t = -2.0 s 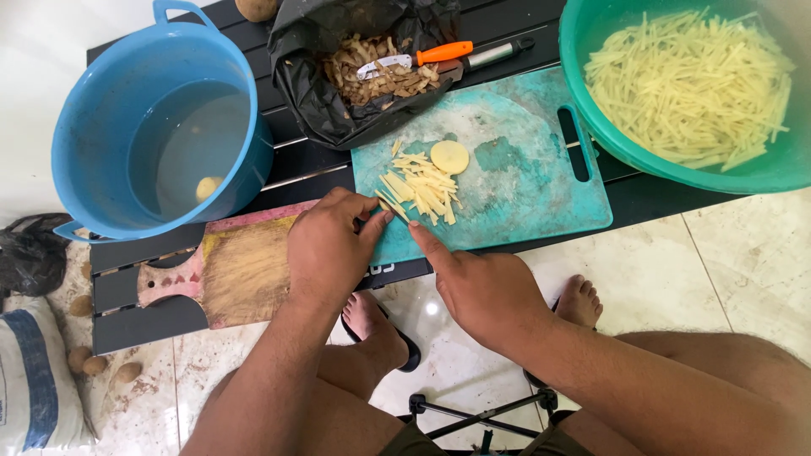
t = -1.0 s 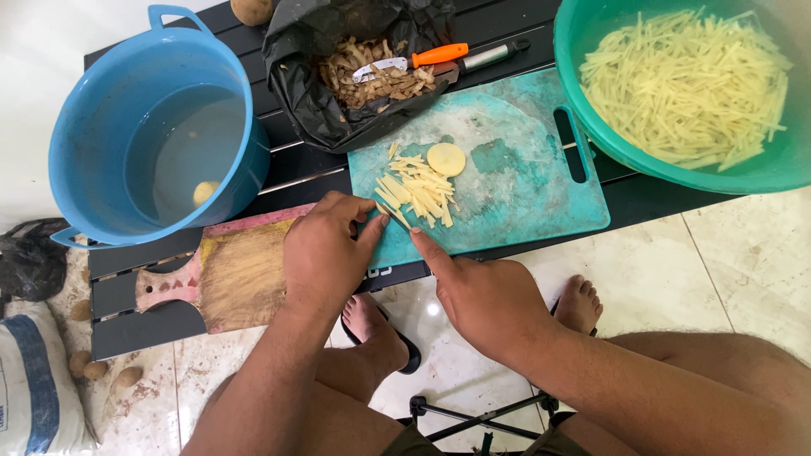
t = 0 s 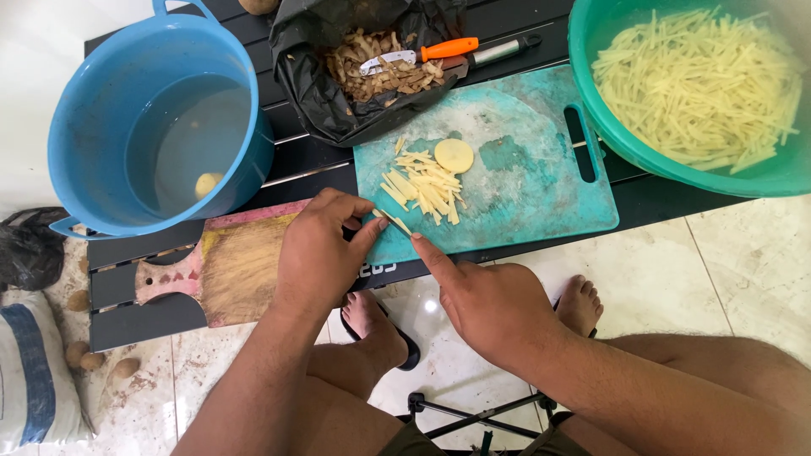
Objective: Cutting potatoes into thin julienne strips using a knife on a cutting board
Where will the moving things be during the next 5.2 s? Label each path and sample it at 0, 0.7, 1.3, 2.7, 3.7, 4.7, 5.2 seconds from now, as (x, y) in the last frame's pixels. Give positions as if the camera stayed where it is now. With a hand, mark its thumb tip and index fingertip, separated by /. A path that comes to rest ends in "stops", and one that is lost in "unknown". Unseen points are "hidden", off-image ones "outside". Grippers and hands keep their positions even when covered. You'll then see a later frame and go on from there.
small paring knife: (411, 234) (406, 235) (405, 235) (403, 240) (442, 233) (457, 228) (441, 259)
left hand: (379, 223)/(371, 211) (377, 223)/(371, 208) (377, 224)/(368, 215) (358, 222)/(359, 212) (397, 240)/(416, 227) (403, 185)/(412, 169) (454, 170)/(437, 138)
right hand: (451, 284)/(420, 238) (450, 290)/(410, 241) (457, 286)/(406, 237) (439, 285)/(406, 243) (463, 270)/(428, 234) (500, 270)/(464, 227) (491, 293)/(450, 253)

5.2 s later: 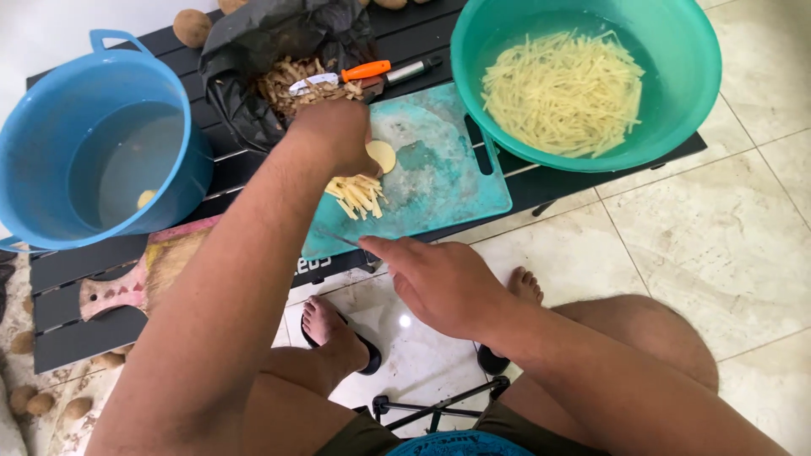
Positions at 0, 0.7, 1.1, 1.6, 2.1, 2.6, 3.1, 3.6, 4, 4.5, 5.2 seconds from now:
small paring knife: (354, 243) (361, 213) (354, 225) (349, 225) (346, 223) (347, 224) (344, 223) (343, 228) (346, 227) (348, 214) (339, 224)
round potato slice: (379, 157) (314, 213) (319, 218) stops
left hand: (378, 173)/(361, 146) (302, 216)/(303, 197) (333, 235)/(310, 203) (329, 231)/(312, 210) (329, 231)/(312, 211) (329, 230)/(312, 211) (329, 230)/(312, 211) (328, 231)/(311, 212) (329, 231)/(310, 212) (327, 232)/(310, 211) (324, 236)/(310, 211)
right hand: (399, 269)/(361, 237) (394, 256)/(366, 217) (393, 268)/(365, 230) (384, 270)/(358, 231) (378, 268)/(349, 228) (380, 268)/(352, 227) (376, 267)/(347, 229) (377, 272)/(346, 232) (379, 272)/(349, 231) (376, 261)/(351, 221) (371, 268)/(344, 230)

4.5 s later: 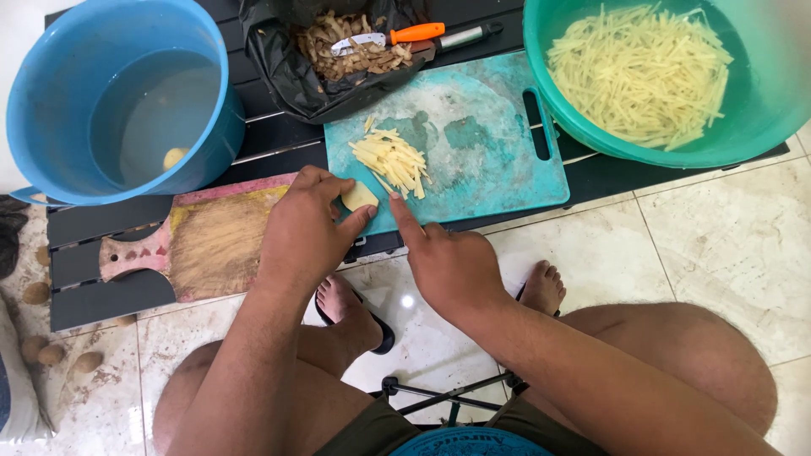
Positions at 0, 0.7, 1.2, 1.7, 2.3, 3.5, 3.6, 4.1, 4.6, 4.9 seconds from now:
small paring knife: (392, 194) (382, 204) (385, 211) (383, 210) (385, 213) (384, 210) (382, 210) (379, 193) (383, 211) (376, 207)
right hand: (417, 246)/(395, 202) (411, 254)/(387, 211) (414, 263)/(389, 219) (414, 263)/(386, 218) (414, 265)/(388, 220) (414, 263)/(388, 216) (412, 263)/(386, 218) (404, 245)/(384, 195) (416, 264)/(390, 217) (406, 257)/(382, 212)

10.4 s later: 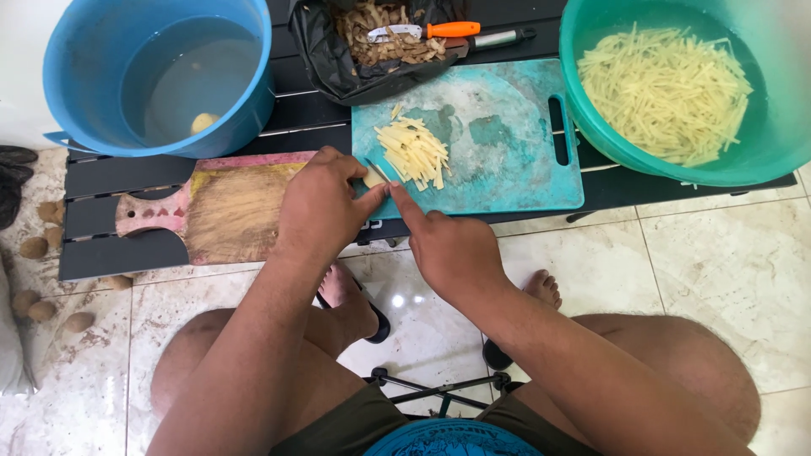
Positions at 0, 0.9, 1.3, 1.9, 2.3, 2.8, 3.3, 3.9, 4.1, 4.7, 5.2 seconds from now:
small paring knife: (389, 182) (402, 194) (392, 183) (403, 196) (392, 188) (402, 188) (397, 194) (386, 180) (398, 184) (414, 193) (413, 203)
right hand: (417, 231)/(396, 190) (431, 244)/(408, 202) (418, 230)/(397, 188) (432, 245)/(410, 200) (420, 239)/(398, 196) (431, 239)/(408, 197) (425, 246)/(403, 202) (417, 225)/(393, 184) (426, 229)/(405, 187) (446, 241)/(425, 201) (444, 260)/(422, 214)

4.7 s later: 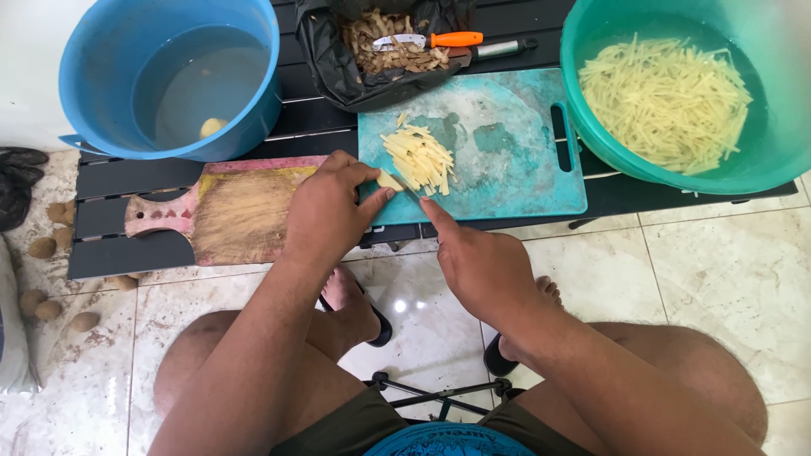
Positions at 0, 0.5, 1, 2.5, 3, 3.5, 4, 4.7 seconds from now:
small paring knife: (417, 198) (415, 208) (416, 201) (415, 207) (418, 199) (410, 200) (403, 185) (418, 196)
right hand: (448, 245)/(427, 206) (445, 264)/(425, 219) (448, 252)/(426, 208) (446, 261)/(425, 217) (446, 248)/(423, 202) (439, 251)/(415, 207) (429, 236)/(409, 191) (450, 247)/(427, 200)

